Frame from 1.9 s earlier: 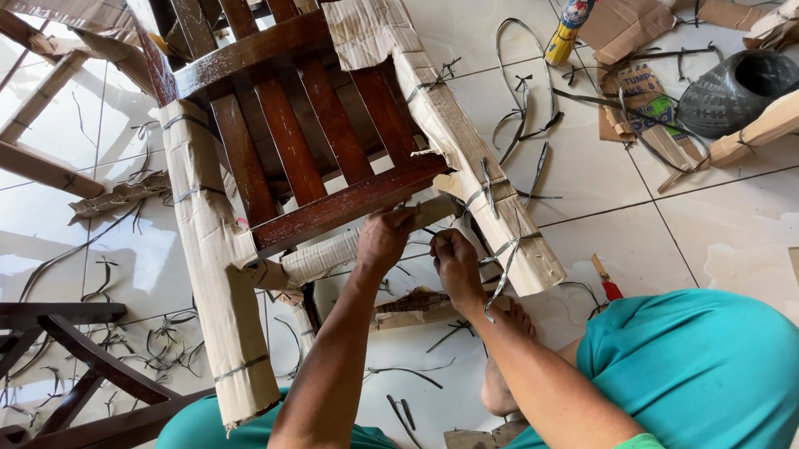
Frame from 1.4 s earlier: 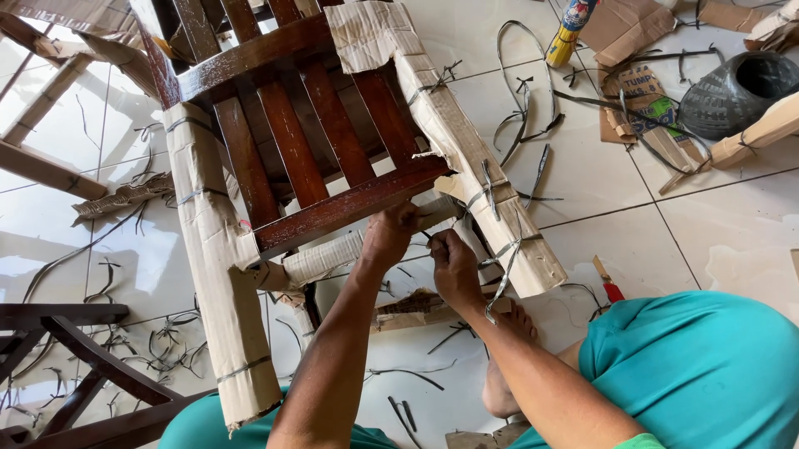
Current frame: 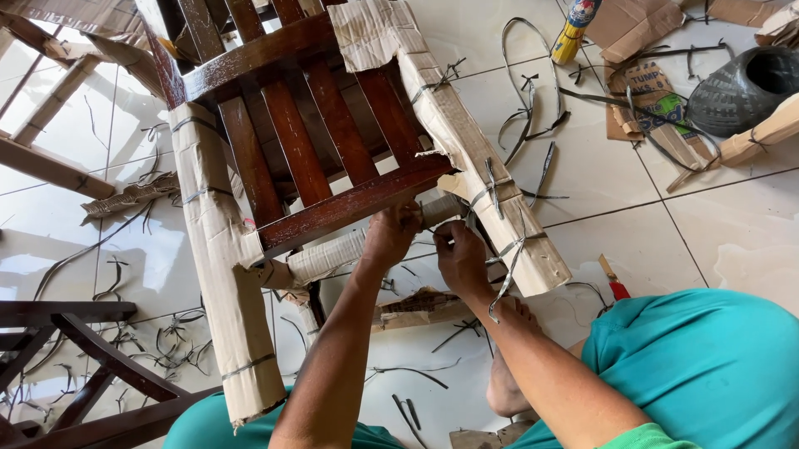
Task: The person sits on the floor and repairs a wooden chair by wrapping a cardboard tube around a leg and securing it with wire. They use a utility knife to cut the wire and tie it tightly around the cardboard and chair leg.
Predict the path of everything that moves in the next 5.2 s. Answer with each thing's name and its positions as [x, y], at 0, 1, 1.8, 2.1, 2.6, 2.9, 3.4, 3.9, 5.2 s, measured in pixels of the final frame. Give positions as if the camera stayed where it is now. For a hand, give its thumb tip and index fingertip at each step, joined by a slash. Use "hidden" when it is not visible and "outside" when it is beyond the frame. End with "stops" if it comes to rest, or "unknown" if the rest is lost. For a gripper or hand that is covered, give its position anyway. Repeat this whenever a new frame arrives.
black plastic tie strip: [427, 227] [419, 226] [426, 222] [423, 220] [418, 216] [421, 216] [415, 218] [416, 217] [415, 212]
left hand: [419, 219]/[419, 211] [415, 230]/[421, 217] [427, 227]/[424, 223] [409, 216]/[415, 215] [399, 201]/[406, 212] [405, 192]/[414, 199] [404, 207]/[404, 215] [399, 199]/[407, 213] [416, 214]/[417, 209]
right hand: [439, 237]/[437, 234] [422, 234]/[420, 231] [432, 231]/[428, 234] [437, 231]/[432, 235] [440, 243]/[435, 243] [435, 241]/[435, 249] [422, 234]/[416, 239] [428, 233]/[424, 241] [416, 218]/[413, 218]

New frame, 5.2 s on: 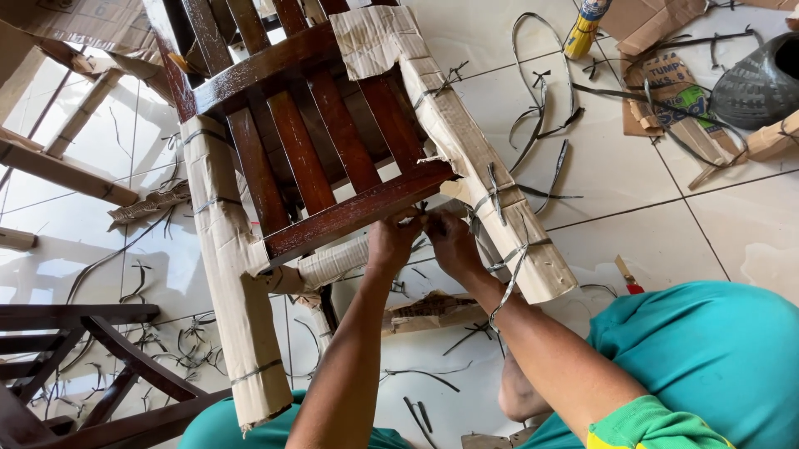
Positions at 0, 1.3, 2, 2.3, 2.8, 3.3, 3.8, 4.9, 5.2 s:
left hand: [421, 217]/[423, 211] [434, 229]/[436, 226] [431, 220]/[423, 217] [422, 231]/[422, 227] [420, 239]/[417, 224] [415, 240]/[412, 216] [422, 243]/[425, 231] [404, 229]/[408, 228] [403, 227]/[405, 226]
right hand: [421, 221]/[418, 220] [434, 219]/[437, 214] [431, 231]/[427, 222] [429, 229]/[424, 228] [428, 242]/[429, 232] [432, 236]/[423, 234] [432, 239]/[424, 238] [446, 249]/[434, 237] [443, 246]/[435, 237]

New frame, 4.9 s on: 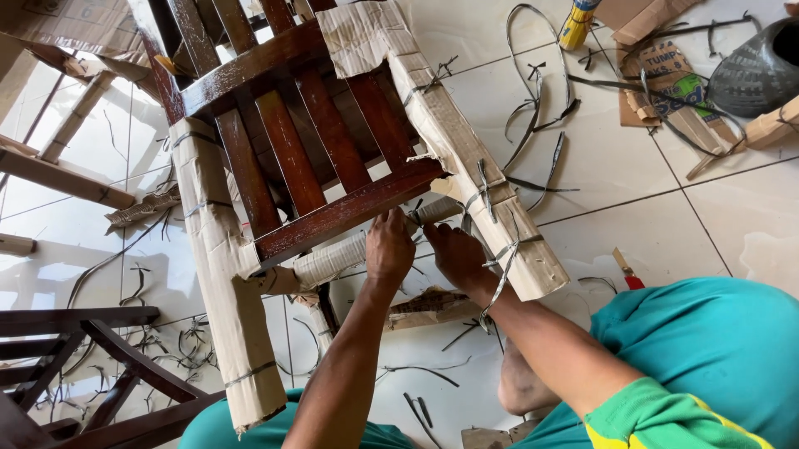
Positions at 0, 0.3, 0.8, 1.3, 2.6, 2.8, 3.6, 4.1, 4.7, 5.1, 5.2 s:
red utility knife: [630, 277] [630, 277] [630, 277] [630, 277] [628, 273] [634, 280] [573, 252] [515, 279] [489, 258] stops
left hand: [399, 226]/[403, 225] [398, 223]/[401, 223] [401, 266]/[401, 267] [376, 275]/[383, 277] [407, 245]/[392, 227] [407, 238]/[408, 230] [425, 231]/[432, 234] [412, 231]/[424, 230] [419, 238]/[427, 241] [418, 239]/[432, 238] [419, 238]/[433, 232]
right hand: [442, 244]/[430, 233] [439, 242]/[431, 233] [453, 253]/[455, 257] [467, 309]/[472, 315] [627, 279]/[662, 278] [628, 294]/[653, 296] [568, 251]/[567, 242] [503, 273]/[494, 269] [488, 262]/[477, 253] [480, 253]/[472, 248] [479, 254]/[470, 249]

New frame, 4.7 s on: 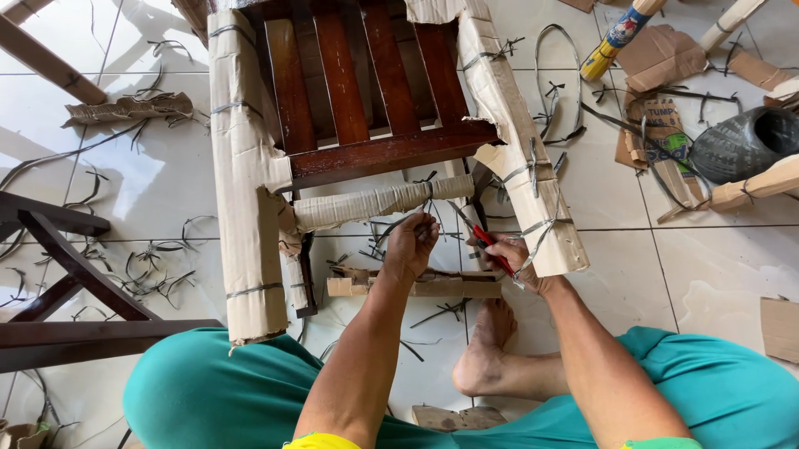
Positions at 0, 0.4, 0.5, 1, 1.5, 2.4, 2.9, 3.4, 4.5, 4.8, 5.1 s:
red utility knife: [489, 244] [493, 238] [491, 237] [491, 238] [493, 237] [468, 218] [436, 259] [381, 323] [412, 341] stops
black plastic tie strip: [408, 348] [408, 348] [408, 348] [408, 348] [408, 348] [408, 348] [408, 348] [408, 348] [314, 347] [325, 338] [341, 316]
left hand: [421, 212]/[429, 217] [422, 212]/[435, 214] [424, 212]/[439, 208] [432, 217]/[442, 223] [425, 219]/[428, 226] [431, 233]/[438, 237] [393, 287]/[389, 290] [272, 352]/[272, 345] [330, 336]/[328, 336] [352, 327]/[348, 326] [362, 318]/[358, 319]
right hand: [487, 247]/[477, 238] [483, 237]/[475, 232] [484, 237]/[475, 232] [482, 239]/[473, 234] [483, 240]/[475, 229] [459, 225]/[457, 215] [434, 270]/[432, 259] [388, 332]/[385, 325] [345, 321]/[345, 330] [332, 310]/[336, 311] [343, 282]/[348, 287]

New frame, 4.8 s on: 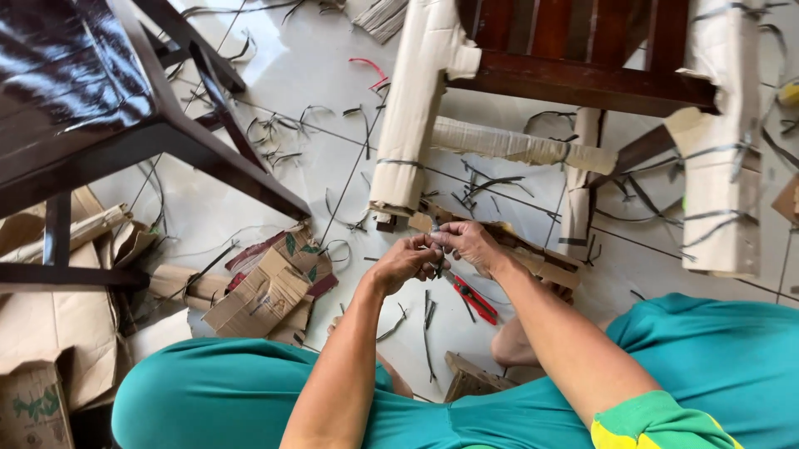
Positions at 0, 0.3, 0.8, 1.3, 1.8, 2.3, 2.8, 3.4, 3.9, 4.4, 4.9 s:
black plastic tie strip: [436, 248] [461, 233] [488, 225] [490, 226] [486, 219] [497, 217] [510, 215] [521, 204] [516, 203] [509, 217] [515, 215]
left hand: [445, 256]/[440, 253] [458, 250]/[454, 250] [477, 248]/[476, 258] [477, 259]/[482, 263] [478, 218]/[480, 220] [483, 220]/[485, 222] [495, 211]/[493, 213] [497, 214]/[500, 216] [456, 207]/[454, 207] [442, 207]/[437, 204] [452, 194]/[450, 195]
right hand: [429, 233]/[431, 237] [451, 211]/[453, 218] [494, 200]/[484, 208] [490, 197]/[483, 206] [480, 202]/[477, 207] [489, 210]/[485, 206] [499, 211]/[498, 208] [504, 223]/[504, 223] [546, 205]/[547, 207] [545, 212]/[552, 212] [544, 220]/[542, 210]

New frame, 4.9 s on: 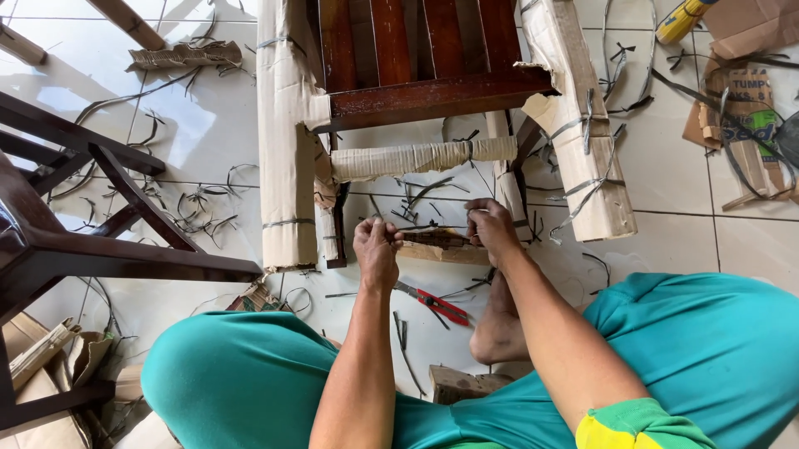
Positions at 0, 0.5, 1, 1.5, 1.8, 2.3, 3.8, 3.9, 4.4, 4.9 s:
black plastic tie strip: [432, 227] [408, 201] [393, 173] [391, 180] [389, 187] [398, 187] [394, 190] [394, 189] [385, 195] [392, 184]
left hand: [378, 219]/[377, 220] [400, 193]/[399, 186] [373, 164]/[374, 153] [393, 168]/[387, 148] [392, 178]/[385, 154] [391, 170]/[390, 157] [347, 240]/[349, 221] [347, 244]/[348, 223] [383, 205]/[384, 181] [386, 188]/[384, 183]
right hand: [472, 218]/[468, 208] [404, 227]/[402, 230] [393, 185]/[382, 203] [386, 192]/[380, 196] [395, 201]/[381, 207] [397, 200]/[385, 212] [403, 170]/[398, 168] [404, 172]/[400, 170] [386, 171]/[384, 176] [391, 188]/[387, 192]

